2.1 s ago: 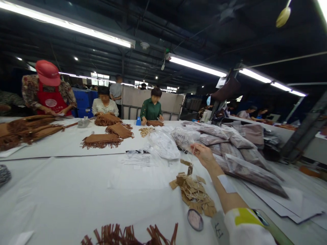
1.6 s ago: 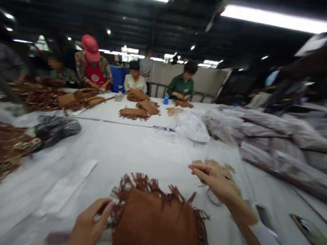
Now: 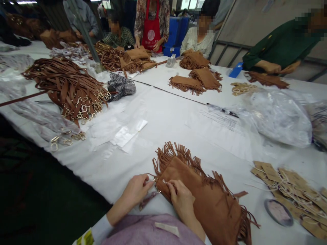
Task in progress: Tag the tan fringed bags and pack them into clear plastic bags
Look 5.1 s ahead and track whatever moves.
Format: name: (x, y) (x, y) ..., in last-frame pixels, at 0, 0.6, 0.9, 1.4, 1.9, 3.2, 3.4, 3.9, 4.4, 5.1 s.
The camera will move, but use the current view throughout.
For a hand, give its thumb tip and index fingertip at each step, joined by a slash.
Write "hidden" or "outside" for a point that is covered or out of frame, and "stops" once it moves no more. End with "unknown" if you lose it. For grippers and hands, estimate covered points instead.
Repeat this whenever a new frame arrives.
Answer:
tan fringed bag: (203, 201) (204, 202) (204, 201) (204, 200) (205, 198) (201, 200) (201, 201) (198, 201) stops
kraft paper hang tag with string: (187, 197) (194, 199) (193, 199) (190, 199) (187, 196) (189, 200) (189, 201) (185, 203) (183, 203) (181, 203)
left hand: (152, 180)/(150, 182) (159, 180)/(158, 181) (161, 176)/(158, 180) (159, 180)/(158, 180) (160, 182)/(158, 183) (157, 176)/(156, 180) (155, 189)/(155, 190) (149, 193)/(151, 194) (150, 196)/(150, 198) (150, 194)/(148, 199)
right hand: (170, 183)/(168, 185) (172, 181)/(170, 185) (171, 181)/(169, 185) (166, 182)/(164, 186) (160, 179)/(159, 182) (165, 178)/(163, 181) (166, 183)/(165, 188) (160, 194)/(160, 198) (154, 195)/(154, 199) (154, 198)/(153, 201)

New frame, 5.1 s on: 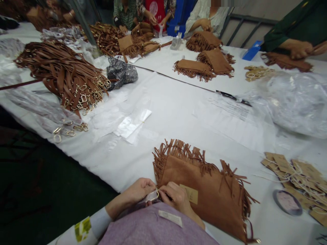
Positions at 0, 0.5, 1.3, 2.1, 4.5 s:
tan fringed bag: (203, 192) (203, 192) (205, 192) (218, 182) (209, 176)
kraft paper hang tag with string: (190, 194) (190, 194) (194, 192) hidden (155, 137)
left hand: (158, 185)/(155, 189) (160, 184)/(157, 197) (155, 169)/(155, 175) (182, 144)/(180, 150) (163, 152)/(163, 160)
right hand: (161, 189)/(161, 191) (160, 190)/(160, 192) (165, 181)/(161, 179) (179, 153)/(177, 157) (197, 175)/(186, 166)

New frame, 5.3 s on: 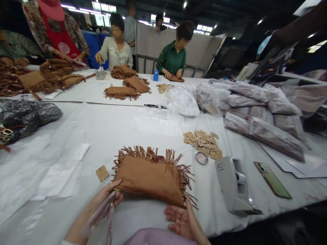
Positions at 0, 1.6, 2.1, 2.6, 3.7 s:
tan fringed bag: (151, 178) (159, 145) (154, 165) (150, 181) (151, 172)
kraft paper hang tag with string: (102, 173) outside (45, 215) (92, 213) hidden
right hand: (185, 195)/(171, 209) (209, 143)/(207, 128) unknown

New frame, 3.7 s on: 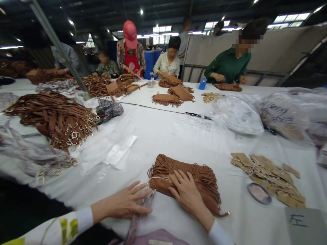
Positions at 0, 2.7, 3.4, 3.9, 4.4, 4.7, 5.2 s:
tan fringed bag: (185, 182) hidden (200, 170) (183, 183) (187, 184) stops
small translucent white wrapping sheet: hidden (268, 137) (262, 161) (225, 204) (174, 176) (174, 178) (175, 181)
right hand: (171, 188)/(169, 176) (279, 131)/(276, 134) (268, 152)/(265, 154) (233, 197)/(231, 195) (180, 185)/(173, 184) (180, 190)/(173, 185) (189, 213)/(185, 210)

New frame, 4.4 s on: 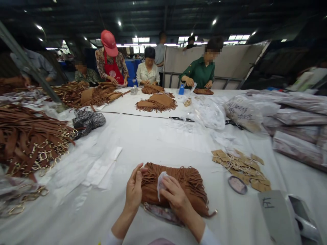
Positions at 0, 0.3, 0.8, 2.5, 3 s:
tan fringed bag: (174, 189) (172, 188) (175, 188) (182, 178) (182, 178)
left hand: (138, 171)/(141, 164) (162, 187)/(165, 176) (154, 189)/(155, 177) unknown
right hand: (167, 192)/(160, 192) (168, 197)/(160, 194) (179, 220)/(175, 218) (226, 193)/(228, 185) (198, 149)/(198, 151)

